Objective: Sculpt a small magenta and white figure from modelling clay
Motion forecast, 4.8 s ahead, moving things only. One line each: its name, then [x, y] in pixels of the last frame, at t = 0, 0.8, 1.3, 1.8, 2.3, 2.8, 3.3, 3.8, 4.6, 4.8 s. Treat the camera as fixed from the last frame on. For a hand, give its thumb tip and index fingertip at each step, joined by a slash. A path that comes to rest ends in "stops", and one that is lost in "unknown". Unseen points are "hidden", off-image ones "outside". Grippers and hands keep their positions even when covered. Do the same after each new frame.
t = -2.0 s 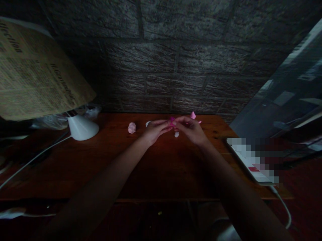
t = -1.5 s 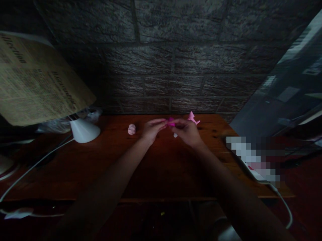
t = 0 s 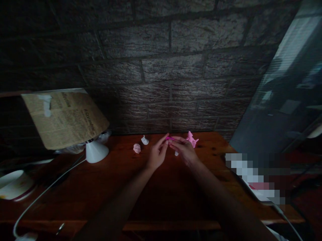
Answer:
left hand: [168, 141]/[170, 134] [169, 141]/[169, 133] [171, 143]/[169, 135] [167, 141]/[167, 138] [167, 140]/[168, 138] [165, 140]/[166, 138] [166, 139]/[167, 137] [167, 140]/[169, 139] [166, 141]/[167, 141] [166, 142]/[163, 133]
right hand: [170, 139]/[171, 136] [166, 138]/[166, 139] [168, 139]/[168, 137] [165, 142]/[165, 137] [166, 140]/[167, 137] [166, 141]/[164, 138] [166, 140]/[166, 137] [166, 141]/[165, 138] [166, 136]/[164, 139] [165, 135]/[160, 139]

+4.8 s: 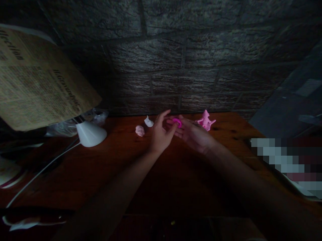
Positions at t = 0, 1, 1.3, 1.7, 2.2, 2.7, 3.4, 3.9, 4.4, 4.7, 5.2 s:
small magenta clay piece: [177, 122] [181, 127] [183, 128] [183, 129] [182, 131] [182, 132] [180, 127] [181, 122] [178, 122] [180, 122] [180, 124]
left hand: [177, 124]/[173, 111] [188, 134]/[179, 119] [185, 129]/[182, 124] [187, 134]/[184, 128] [185, 128]/[185, 127] [185, 127]/[185, 125] [181, 128]/[182, 127] [177, 121]/[179, 119] [175, 119]/[176, 120] [178, 122]/[179, 119] [177, 125]/[180, 124]
right hand: [176, 114]/[169, 120] [184, 111]/[188, 132] [179, 115]/[176, 116] [180, 113]/[175, 123] [173, 121]/[172, 118] [175, 118]/[171, 115] [173, 133]/[170, 127] [181, 119]/[178, 116] [177, 124]/[176, 120] [179, 121]/[178, 123] [181, 124]/[176, 124]

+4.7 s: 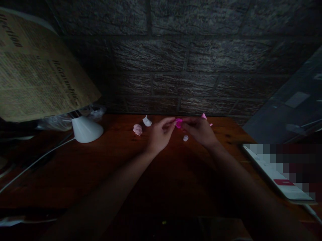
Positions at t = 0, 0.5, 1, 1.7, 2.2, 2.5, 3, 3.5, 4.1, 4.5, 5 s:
left hand: [177, 123]/[178, 120] [175, 126]/[178, 125] [175, 129]/[180, 124] [176, 123]/[177, 121] [174, 122]/[173, 120] [173, 120]/[172, 118] [175, 123]/[175, 120] [174, 120]/[174, 119] [179, 124]/[177, 121] [179, 125]/[179, 123] [176, 119]/[174, 123]

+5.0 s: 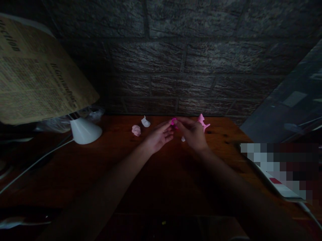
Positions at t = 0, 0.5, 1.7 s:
small magenta clay piece: [174, 122] [175, 121] [180, 125]
left hand: [174, 120]/[172, 123] [166, 112]/[172, 121] [161, 113]/[170, 128]
right hand: [174, 121]/[172, 119] [176, 118]/[174, 114] [172, 124]/[166, 124]

